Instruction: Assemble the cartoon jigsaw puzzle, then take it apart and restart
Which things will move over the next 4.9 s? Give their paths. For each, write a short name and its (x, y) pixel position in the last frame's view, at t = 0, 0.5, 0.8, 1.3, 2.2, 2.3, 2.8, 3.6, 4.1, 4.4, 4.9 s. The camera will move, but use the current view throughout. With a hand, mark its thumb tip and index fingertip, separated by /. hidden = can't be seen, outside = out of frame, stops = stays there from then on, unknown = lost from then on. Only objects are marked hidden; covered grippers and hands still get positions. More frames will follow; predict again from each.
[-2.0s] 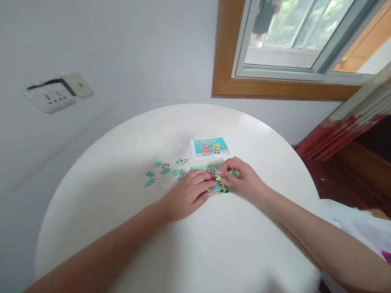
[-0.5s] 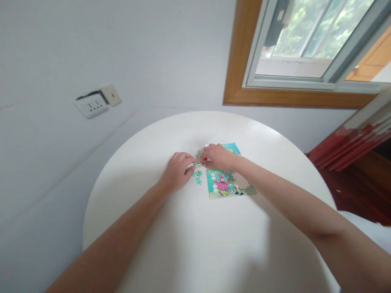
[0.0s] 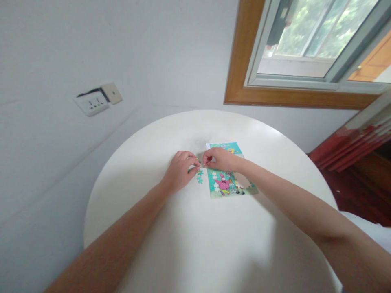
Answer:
yellow, red and white puzzle piece: (203, 163) (226, 163) (244, 171) (239, 175) (238, 175) (239, 175) (238, 178) stops
left hand: (198, 167)/(199, 167) (212, 172)/(217, 165) (227, 193)/(237, 185) stops
right hand: (208, 165)/(205, 166) (233, 165)/(224, 166) (247, 173)/(242, 172) (239, 172)/(240, 175) (241, 172)/(239, 173) (243, 174)/(239, 173) (240, 181)/(236, 175) (243, 179)/(237, 172) (242, 180)/(237, 174) (245, 177)/(239, 176) (246, 178)/(238, 178)

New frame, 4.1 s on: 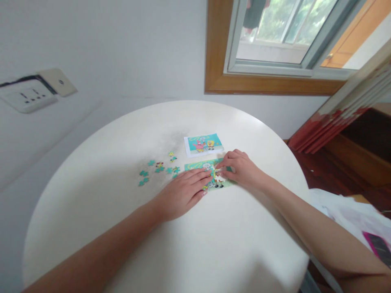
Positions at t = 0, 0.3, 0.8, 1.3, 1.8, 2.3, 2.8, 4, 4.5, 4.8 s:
yellow and green puzzle piece: (171, 154) (171, 154) (171, 154) (171, 154) (171, 154) (172, 154) (171, 154) (173, 155) (190, 149) (222, 164)
right hand: (220, 174)/(216, 168) (223, 171)/(217, 170) (224, 172)/(217, 173) (226, 171)/(219, 173) (181, 152)/(174, 150) (175, 153)/(170, 153) (177, 154)/(170, 155) (177, 155)/(172, 157) (192, 152)/(188, 152) (222, 165)/(222, 167)

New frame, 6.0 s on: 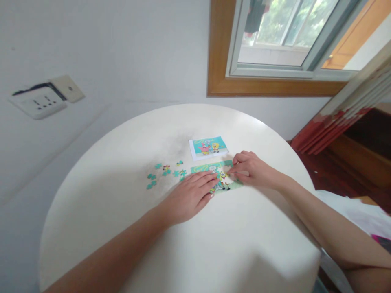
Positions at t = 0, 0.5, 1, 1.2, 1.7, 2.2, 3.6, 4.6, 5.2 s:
teal puzzle piece with yellow mark: (183, 173) (183, 173) (183, 173) (183, 173) (183, 173) (183, 173) (224, 159) (230, 172) (232, 176)
left hand: (213, 195)/(221, 183) (213, 195)/(221, 183) (213, 196)/(220, 184) (212, 195)/(220, 183) (194, 175)/(204, 168) (157, 155)/(164, 150) (190, 176)/(196, 170) (222, 185)/(231, 178) (222, 184)/(230, 178)
right hand: (235, 175)/(229, 175) (235, 174)/(229, 169) (231, 176)/(228, 172) (232, 176)/(228, 173) (226, 167)/(220, 166) (183, 166)/(178, 164) (225, 159)/(223, 160) (233, 171)/(231, 175) (238, 176)/(234, 174)

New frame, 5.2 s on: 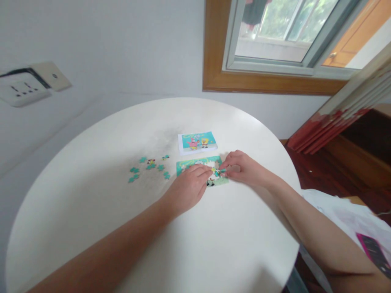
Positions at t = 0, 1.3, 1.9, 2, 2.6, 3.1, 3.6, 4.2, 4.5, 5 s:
left hand: (206, 181)/(215, 174) (205, 180)/(216, 175) (205, 181)/(216, 175) (205, 181)/(216, 175) (206, 181)/(215, 176) (207, 183)/(219, 178) (206, 183)/(218, 179) (206, 183)/(219, 178) (206, 183)/(218, 178) (162, 154)/(167, 151)
right hand: (223, 173)/(220, 171) (222, 180)/(220, 173) (223, 178)/(221, 173) (224, 177)/(221, 172) (226, 176)/(221, 171) (230, 174)/(222, 175) (229, 174)/(222, 175) (230, 172)/(222, 173) (230, 169)/(220, 169) (231, 163)/(221, 162)

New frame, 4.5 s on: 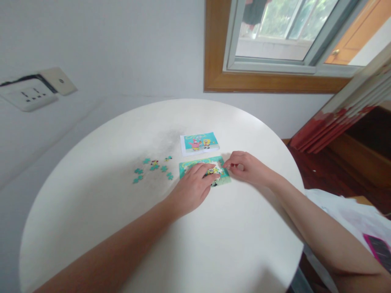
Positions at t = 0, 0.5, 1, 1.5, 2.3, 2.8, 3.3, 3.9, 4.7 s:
teal puzzle piece with dark spot: (169, 158) (169, 158) (169, 158) (167, 156) (212, 160) (224, 163) (218, 167) (216, 172) (215, 171)
left hand: (208, 183)/(220, 178) (165, 155)/(170, 151) (151, 151)/(158, 149) (160, 156)/(165, 152) (195, 167)/(201, 162) (208, 184)/(217, 176) (206, 183)/(214, 174) (206, 184)/(216, 172) (208, 172)/(210, 175)
right hand: (232, 169)/(223, 169) (233, 163)/(223, 162) (176, 159)/(170, 154) (174, 158)/(170, 157) (211, 162)/(214, 161) (223, 163)/(225, 166) (221, 168)/(223, 170) (218, 172)/(220, 176) (215, 174)/(218, 172)

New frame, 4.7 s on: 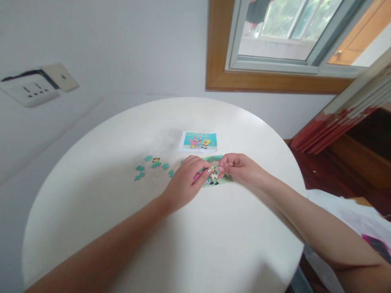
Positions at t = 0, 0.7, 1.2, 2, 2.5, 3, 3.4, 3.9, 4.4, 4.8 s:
left hand: (209, 171)/(212, 173) (211, 171)/(213, 174) (211, 182)/(216, 181) (212, 183)/(215, 178) (212, 183)/(217, 177) (211, 183)/(217, 179) (211, 183)/(220, 177) (212, 183)/(220, 177) (211, 184)/(220, 179) (182, 155)/(187, 151)
right hand: (217, 172)/(220, 171) (217, 171)/(217, 175) (221, 172)/(220, 173) (229, 170)/(225, 170) (230, 175)/(227, 174) (225, 176)/(221, 173) (225, 175)/(222, 174) (230, 171)/(219, 174) (231, 169)/(220, 173) (229, 161)/(218, 160)

